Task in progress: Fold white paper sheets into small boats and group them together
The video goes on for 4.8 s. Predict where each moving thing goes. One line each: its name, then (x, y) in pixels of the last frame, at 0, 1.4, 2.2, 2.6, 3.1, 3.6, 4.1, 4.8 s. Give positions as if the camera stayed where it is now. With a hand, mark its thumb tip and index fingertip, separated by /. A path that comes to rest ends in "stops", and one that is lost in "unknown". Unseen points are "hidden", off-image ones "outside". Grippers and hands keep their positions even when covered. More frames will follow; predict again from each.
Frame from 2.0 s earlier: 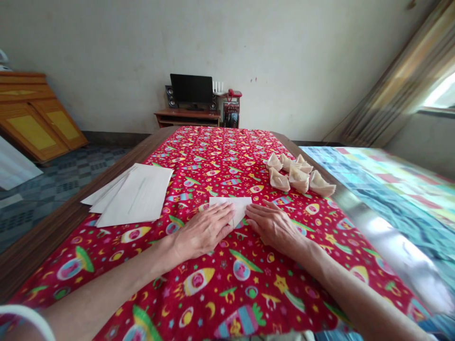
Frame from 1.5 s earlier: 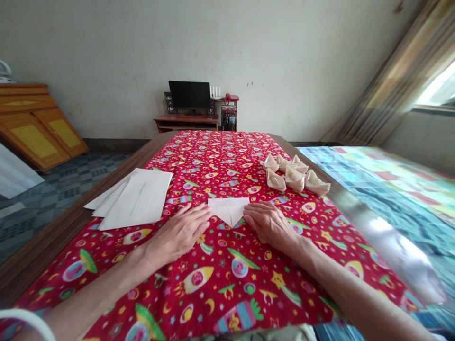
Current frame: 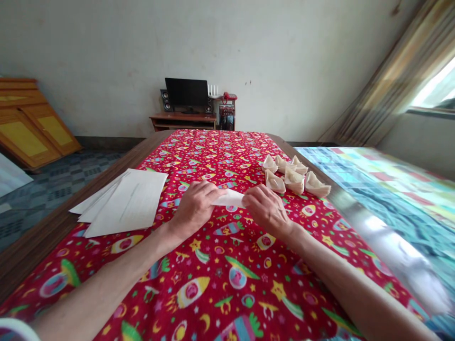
white folded paper boat: (229, 198) (227, 206) (229, 205) (228, 205) (227, 207) (229, 205) (227, 204) (220, 204)
left hand: (216, 198)/(227, 194) (212, 207)/(207, 212) (233, 227)/(238, 212) (229, 228)/(235, 210) (205, 227)/(212, 212) (224, 212)/(230, 210) (225, 209)/(230, 208) (225, 204)/(222, 185)
right hand: (246, 202)/(243, 204) (244, 205)/(250, 211) (248, 206)/(246, 201) (238, 229)/(232, 212) (246, 225)/(237, 215) (232, 216)/(235, 210) (232, 209)/(231, 208) (230, 206)/(229, 209)

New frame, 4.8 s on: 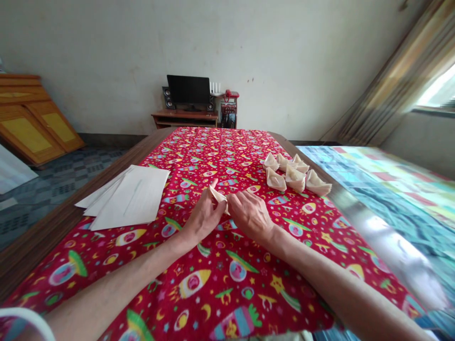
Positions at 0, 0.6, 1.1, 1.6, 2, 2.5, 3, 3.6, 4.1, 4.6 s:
white folded paper boat: (221, 200) (224, 204) (224, 209) (223, 214) stops
left hand: (226, 200)/(223, 182) (218, 196)/(226, 184) (217, 203)/(225, 200) (216, 214)/(222, 213) (216, 219)/(223, 220) (216, 221)/(221, 220) (212, 214)/(211, 216) (211, 213)/(209, 216) stops
right hand: (231, 202)/(230, 205) (234, 198)/(229, 201) (236, 206)/(230, 203) (235, 212)/(232, 213) (234, 213)/(235, 216) (231, 220)/(226, 215) (232, 213)/(232, 218) (234, 215)/(233, 216) (234, 215)/(236, 219) (233, 212)/(238, 215)

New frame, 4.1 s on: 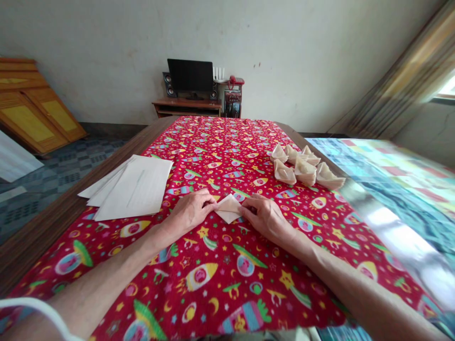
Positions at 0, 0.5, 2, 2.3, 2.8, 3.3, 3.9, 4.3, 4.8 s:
white folded paper boat: (229, 208) (229, 208) (230, 210) (229, 209) (232, 206) (237, 200) (233, 209) stops
left hand: (218, 205)/(215, 208) (219, 204)/(212, 207) (203, 213)/(222, 209) (205, 204)/(217, 203) (227, 197)/(220, 206) (229, 192)/(233, 188) (226, 209)/(233, 205) (228, 212)/(230, 214) (228, 212)/(230, 213)
right hand: (241, 209)/(243, 213) (240, 205)/(244, 208) (251, 222)/(239, 215) (250, 223)/(240, 218) (234, 213)/(240, 209) (243, 194)/(237, 188) (241, 206)/(240, 205) (244, 213)/(237, 215) (247, 221)/(227, 218)

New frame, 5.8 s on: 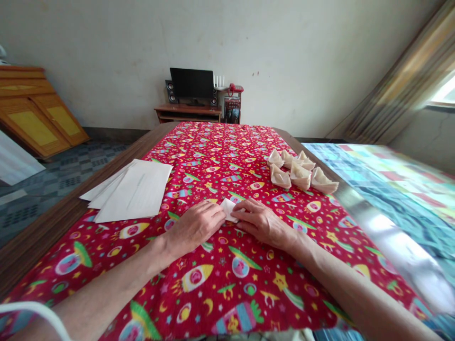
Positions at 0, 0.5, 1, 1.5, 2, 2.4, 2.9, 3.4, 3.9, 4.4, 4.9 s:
white folded paper boat: (229, 210) (226, 209) (226, 208) (226, 209) (230, 207) (229, 207) (228, 208) (225, 210) (223, 207) (222, 203) (224, 210)
left hand: (224, 223)/(226, 222) (216, 213)/(214, 216) (222, 209)/(218, 215) (221, 212)/(216, 211) (220, 216)/(236, 208) (213, 223)/(236, 212) (210, 223)/(231, 215) (206, 214)/(221, 212) (220, 215)/(226, 203) (226, 207)/(224, 184) (216, 201)/(221, 191)
right hand: (238, 224)/(230, 219) (234, 208)/(234, 212) (233, 207)/(235, 210) (233, 209)/(237, 210) (232, 208)/(238, 210) (237, 207)/(239, 208) (240, 219)/(239, 222) (239, 214)/(239, 216) (232, 214)/(228, 212) (230, 208)/(231, 210) (234, 206)/(231, 205)

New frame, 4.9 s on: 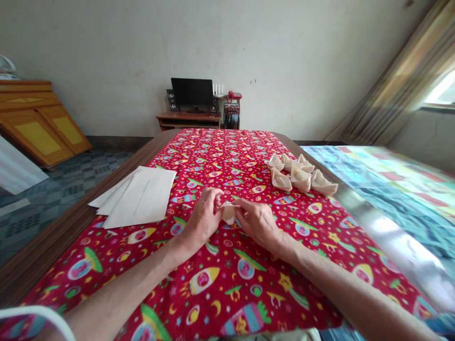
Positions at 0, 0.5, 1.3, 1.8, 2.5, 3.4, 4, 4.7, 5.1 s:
left hand: (220, 205)/(225, 195) (224, 218)/(229, 218) (213, 227)/(234, 213) (222, 221)/(227, 218) (220, 214)/(220, 219) (221, 215)/(218, 220) (225, 214)/(219, 217) (217, 211)/(219, 213) (222, 216)/(224, 218)
right hand: (237, 209)/(234, 209) (241, 219)/(237, 215) (243, 222)/(228, 215) (241, 219)/(236, 219) (237, 213)/(239, 214) (235, 214)/(239, 214) (236, 210)/(239, 216) (233, 213)/(234, 204) (237, 214)/(236, 218)

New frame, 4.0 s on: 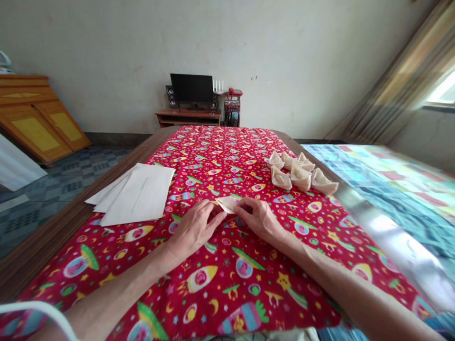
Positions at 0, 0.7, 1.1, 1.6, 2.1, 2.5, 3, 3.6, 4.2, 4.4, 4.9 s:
white folded paper boat: (227, 205) (226, 206) (228, 212) (227, 214) (227, 214) (227, 212) (232, 213) (231, 199) (229, 206) (235, 206) (234, 205)
left hand: (223, 212)/(218, 215) (215, 209)/(218, 211) (221, 214)/(222, 216) (221, 210)/(218, 214) (221, 210)/(214, 212) (225, 204)/(220, 208) (228, 206)/(227, 207) (215, 192)/(211, 195) (212, 203)/(219, 199) (218, 213)/(239, 208) (206, 222)/(235, 208)
right hand: (235, 208)/(238, 215) (232, 211)/(232, 202) (236, 213)/(235, 216) (234, 211)/(237, 213) (233, 211)/(237, 212) (235, 213)/(238, 216) (237, 207)/(235, 211) (250, 194)/(252, 202) (251, 202)/(251, 206) (251, 202)/(251, 205) (241, 216)/(233, 210)

